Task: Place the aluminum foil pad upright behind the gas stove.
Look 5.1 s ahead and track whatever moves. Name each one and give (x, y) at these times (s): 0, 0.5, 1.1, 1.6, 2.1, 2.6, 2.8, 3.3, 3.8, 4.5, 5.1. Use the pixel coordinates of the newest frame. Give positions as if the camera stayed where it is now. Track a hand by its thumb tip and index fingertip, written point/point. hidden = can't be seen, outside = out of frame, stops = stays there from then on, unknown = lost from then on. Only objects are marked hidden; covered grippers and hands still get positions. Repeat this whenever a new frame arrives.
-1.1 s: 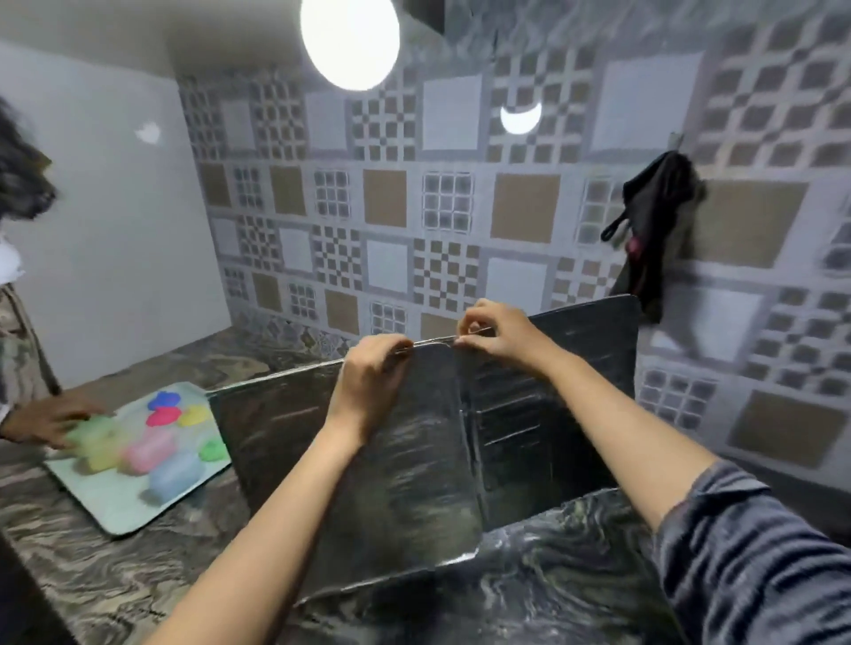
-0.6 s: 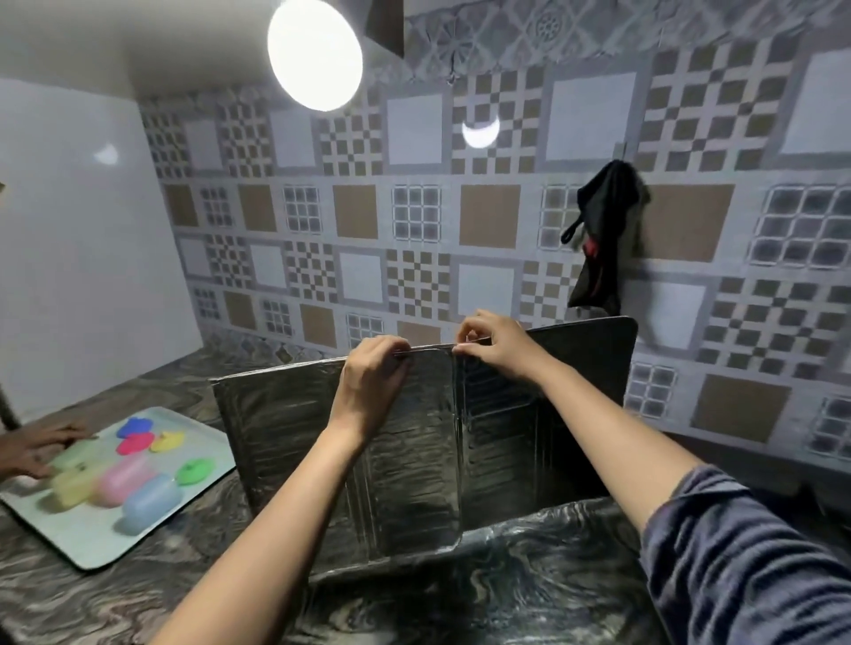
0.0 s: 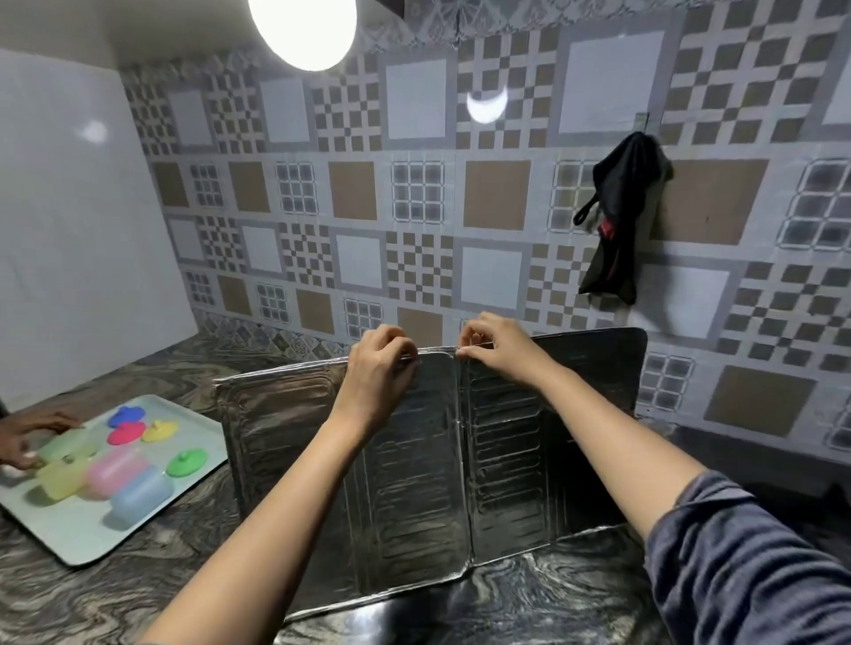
folding aluminum foil splash guard: (428, 463) (433, 447) (407, 426) (473, 375) (580, 368) (716, 373) (750, 378) (797, 383) (844, 389) (809, 383) (850, 390)
left hand: (414, 365)/(410, 353) (426, 377)/(409, 375) (315, 382)/(265, 342) (387, 371)/(376, 330) (506, 351)/(519, 315) (646, 366)/(637, 322) (689, 367)/(652, 326) (714, 369)/(687, 328) (748, 373)/(744, 333) (721, 358)/(701, 326) (743, 345)/(708, 325)
right hand: (454, 352)/(459, 351) (466, 337)/(469, 334) (422, 340)/(403, 325) (536, 298)/(515, 294) (665, 318)/(640, 310) (818, 330)/(782, 316) outside/(818, 321) (840, 329)/(818, 317) outside/(838, 323) (840, 322)/(829, 319) outside

